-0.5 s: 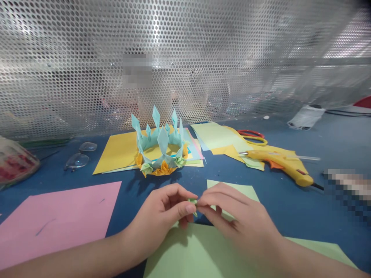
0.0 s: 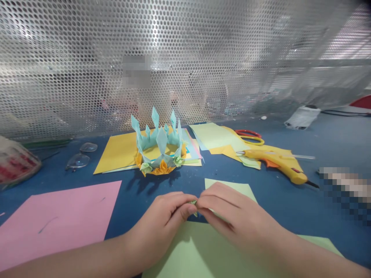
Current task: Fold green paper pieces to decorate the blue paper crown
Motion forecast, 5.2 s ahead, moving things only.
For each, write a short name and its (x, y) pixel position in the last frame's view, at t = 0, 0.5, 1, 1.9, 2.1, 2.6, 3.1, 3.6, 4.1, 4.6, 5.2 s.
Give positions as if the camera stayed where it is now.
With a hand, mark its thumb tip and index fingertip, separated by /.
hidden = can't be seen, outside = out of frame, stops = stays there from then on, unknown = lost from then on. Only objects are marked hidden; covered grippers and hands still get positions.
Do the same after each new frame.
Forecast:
small folded green paper flower: (195, 207) (196, 229) (193, 229) (195, 205) (192, 200) (177, 226) (154, 190) (137, 189) (182, 208) (201, 216) (209, 211)
blue paper crown: (160, 150) (160, 150) (160, 150) (160, 150) (160, 150) (160, 150) (160, 150) (159, 153) (192, 172) stops
yellow hot glue gun: (277, 161) (277, 161) (277, 161) (277, 161) (277, 161) (277, 161) (277, 161) (277, 161) (277, 152) (265, 159) (293, 150)
left hand: (197, 204)/(206, 216) (206, 212)/(192, 240) (205, 210)/(194, 219) (199, 211)/(206, 212) (199, 200)/(200, 205) (189, 217)/(192, 214) (161, 194)/(162, 190) (143, 191)/(144, 185) (188, 220)/(192, 211) (209, 223)/(205, 210) (216, 223)/(216, 208)
right hand: (203, 207)/(200, 217) (218, 242)/(201, 239) (212, 241)/(196, 240) (218, 224)/(197, 216) (208, 219)/(194, 210) (180, 242)/(185, 235) (168, 160)/(161, 148) (166, 146)/(166, 143) (264, 143)/(259, 132) (263, 161)/(269, 157) (278, 143)/(281, 151)

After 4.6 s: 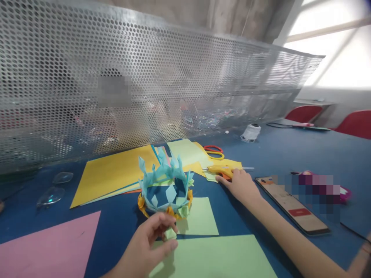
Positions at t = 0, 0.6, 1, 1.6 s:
small folded green paper flower: (170, 235) (177, 230) (177, 236) (178, 234)
yellow hot glue gun: (226, 171) (239, 167) (250, 199) hidden
left hand: (176, 240)/(174, 229) (181, 238)/(182, 226) (180, 245)/(180, 233) (179, 244)/(184, 223)
right hand: (223, 175)/(227, 171) (226, 166)/(229, 170) (215, 194)/(230, 188) unknown

